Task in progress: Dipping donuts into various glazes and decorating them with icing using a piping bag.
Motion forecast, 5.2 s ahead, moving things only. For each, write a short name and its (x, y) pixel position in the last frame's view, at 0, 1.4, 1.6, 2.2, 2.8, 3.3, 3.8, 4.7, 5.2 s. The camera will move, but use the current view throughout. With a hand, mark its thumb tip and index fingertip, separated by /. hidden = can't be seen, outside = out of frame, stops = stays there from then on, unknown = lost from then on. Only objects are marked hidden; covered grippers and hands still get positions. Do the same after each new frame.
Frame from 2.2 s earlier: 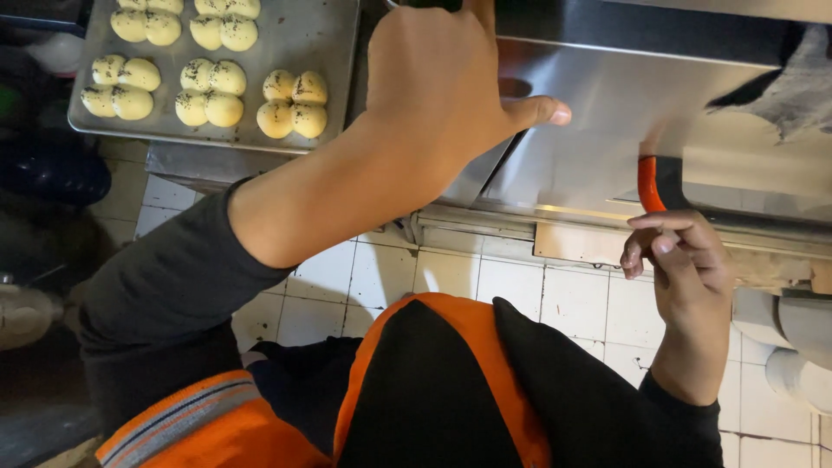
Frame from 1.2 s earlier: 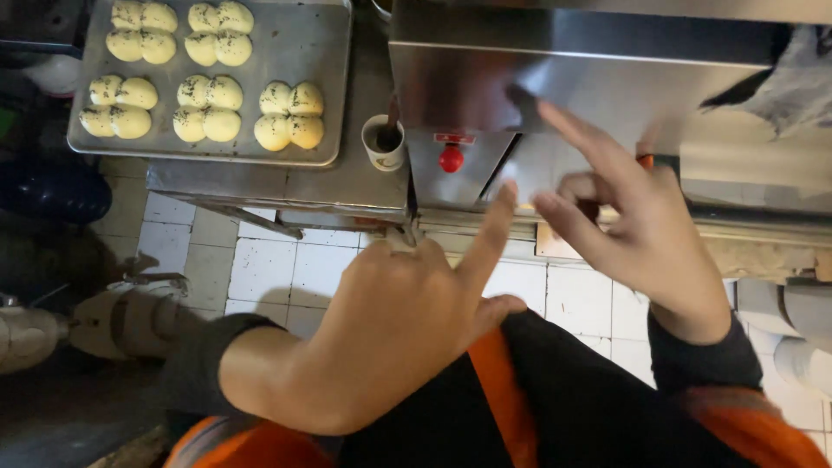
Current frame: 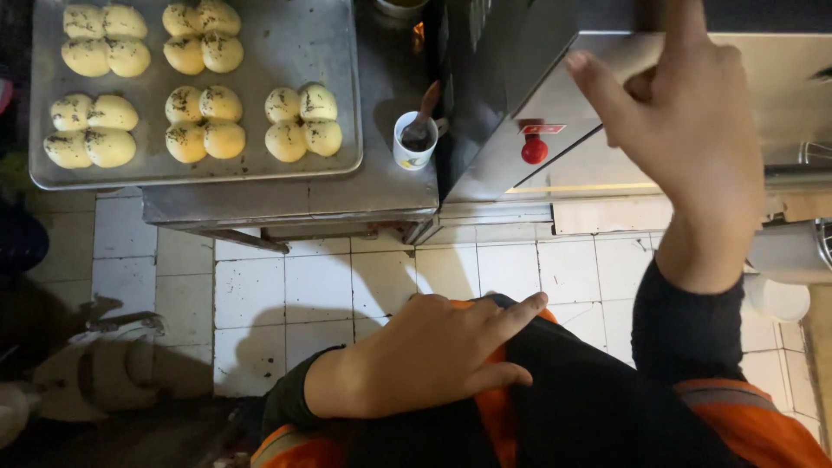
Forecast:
white icing piping bag: hidden (660, 69) outside outside outside outside outside outside outside
left hand: (522, 383)/(538, 293) (542, 212)/(534, 167) (630, 248)/(659, 165) (816, 397)/outside outside outside outside outside outside
right hand: (585, 74)/outside (658, 109)/(667, 91) outside outside outside outside outside outside outside

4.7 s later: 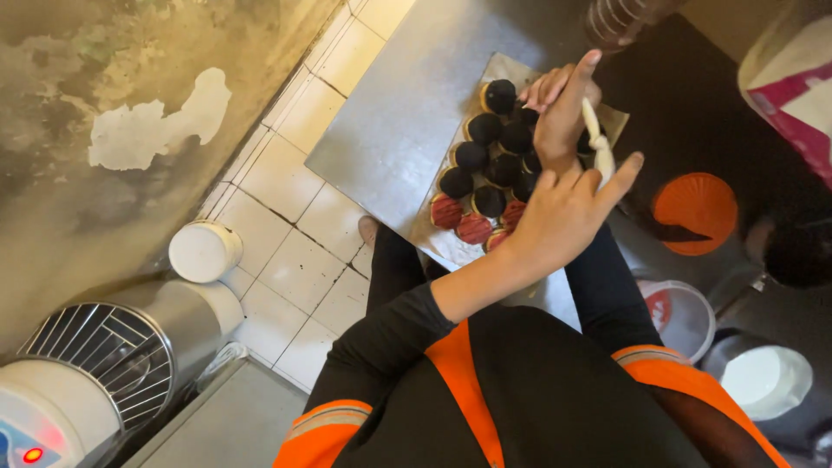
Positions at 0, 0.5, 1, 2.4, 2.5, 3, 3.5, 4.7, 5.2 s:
white icing piping bag: (597, 137) (605, 75) (600, 79) (600, 85) (607, 82) (583, 62) (593, 92) (628, 104) (617, 93)
left hand: (597, 201)/(630, 164) (373, 149)/(362, 122) (373, 148)/(367, 131) stops
right hand: (603, 65)/(557, 103) (586, 35)/(549, 73) (577, 42)/(545, 77) (574, 54)/(546, 86) (580, 51)/(553, 80) (553, 35)/(528, 69) (567, 60)/(542, 90) (605, 71)/(576, 98) (593, 64)/(564, 91)

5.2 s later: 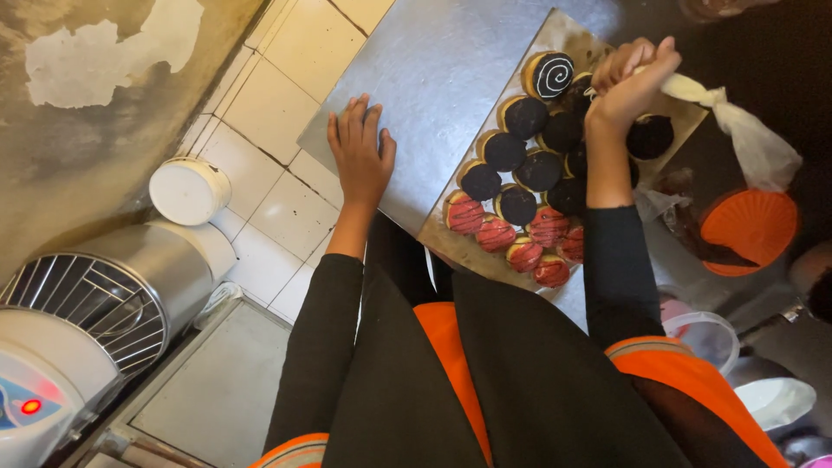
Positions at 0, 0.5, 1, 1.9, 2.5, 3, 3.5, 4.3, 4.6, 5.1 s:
white icing piping bag: (705, 95) (733, 91) (697, 95) (752, 147) (742, 145) (738, 131) (756, 138) (736, 158) (743, 163) (776, 168)
right hand: (683, 50)/(634, 78) (709, 43)/(661, 71) (667, 47)/(624, 81) (748, 98)/(692, 116) (725, 95)/(677, 120) (715, 79)/(669, 107) (738, 94)/(690, 110) (713, 110)/(671, 133) (737, 112)/(687, 129) (768, 120)/(714, 136)

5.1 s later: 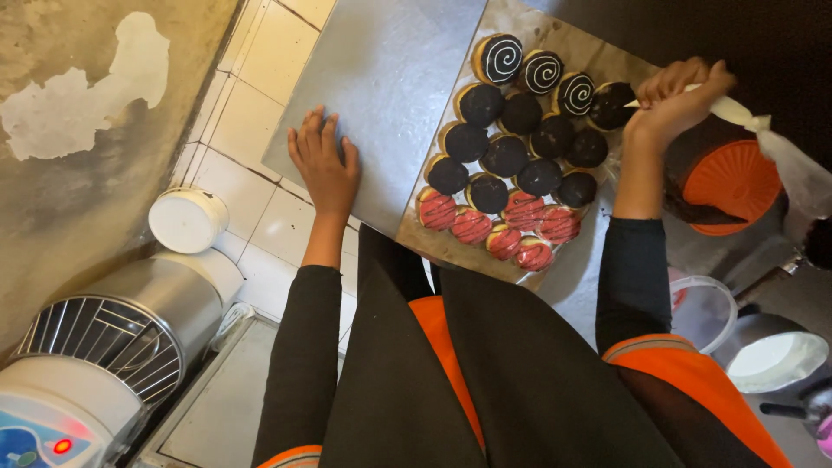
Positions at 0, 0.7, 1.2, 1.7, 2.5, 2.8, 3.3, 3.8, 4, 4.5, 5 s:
white icing piping bag: (747, 120) (752, 105) (754, 128) (729, 94) (744, 136) (635, 91) (586, 78) (601, 71) (579, 77) (603, 64) (578, 89)
right hand: (733, 71)/(681, 95) (733, 61)/(682, 81) (732, 80)/(686, 100) (704, 50)/(662, 73) (752, 87)/(699, 95) (600, 41)/(565, 84) (538, 45)/(516, 86) (556, 34)/(530, 75) (533, 41)/(511, 84) (554, 28)/(531, 70) (524, 59)/(509, 102)

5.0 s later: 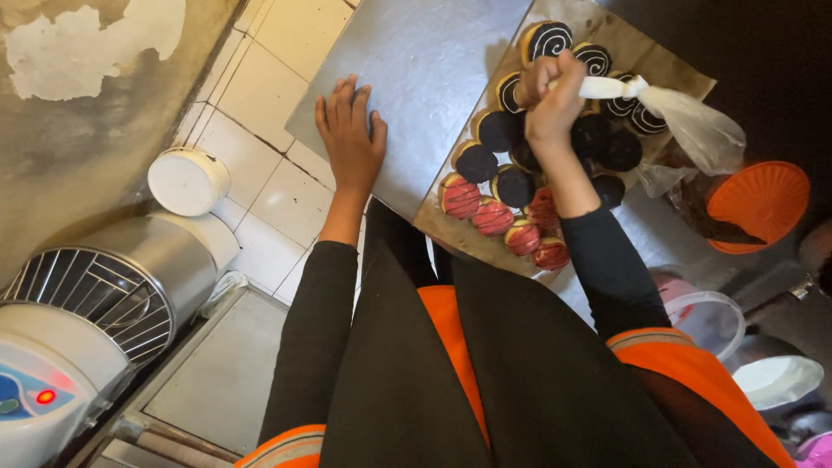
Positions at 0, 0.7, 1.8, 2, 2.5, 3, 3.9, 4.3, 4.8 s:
white icing piping bag: (625, 88) (696, 114) (677, 118) (697, 113) (655, 107) (697, 126) (700, 153) (694, 135) (721, 145)
right hand: (575, 51)/(551, 94) (667, 62)/(626, 97) (634, 69)/(602, 106) (656, 63)/(623, 98) (611, 63)/(583, 101) (663, 72)/(627, 108) (665, 104)/(630, 136) (660, 88)/(625, 119) (685, 97)/(648, 126)

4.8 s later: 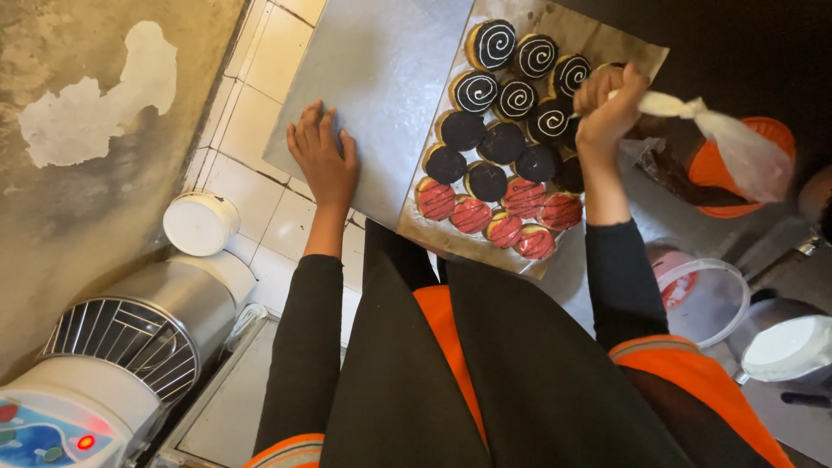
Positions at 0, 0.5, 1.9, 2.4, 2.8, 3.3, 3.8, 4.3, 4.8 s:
white icing piping bag: (682, 108) (641, 116) (714, 142) (693, 148) (715, 109) (712, 124) (569, 98) (551, 96) (547, 90)
right hand: (638, 67)/(609, 102) (589, 79)/(577, 111) (680, 95)/(643, 123) (652, 103)/(629, 129) (683, 72)/(647, 90) (694, 70)/(653, 106) (517, 70)/(502, 110) (497, 72)/(490, 113) (494, 66)/(487, 107)

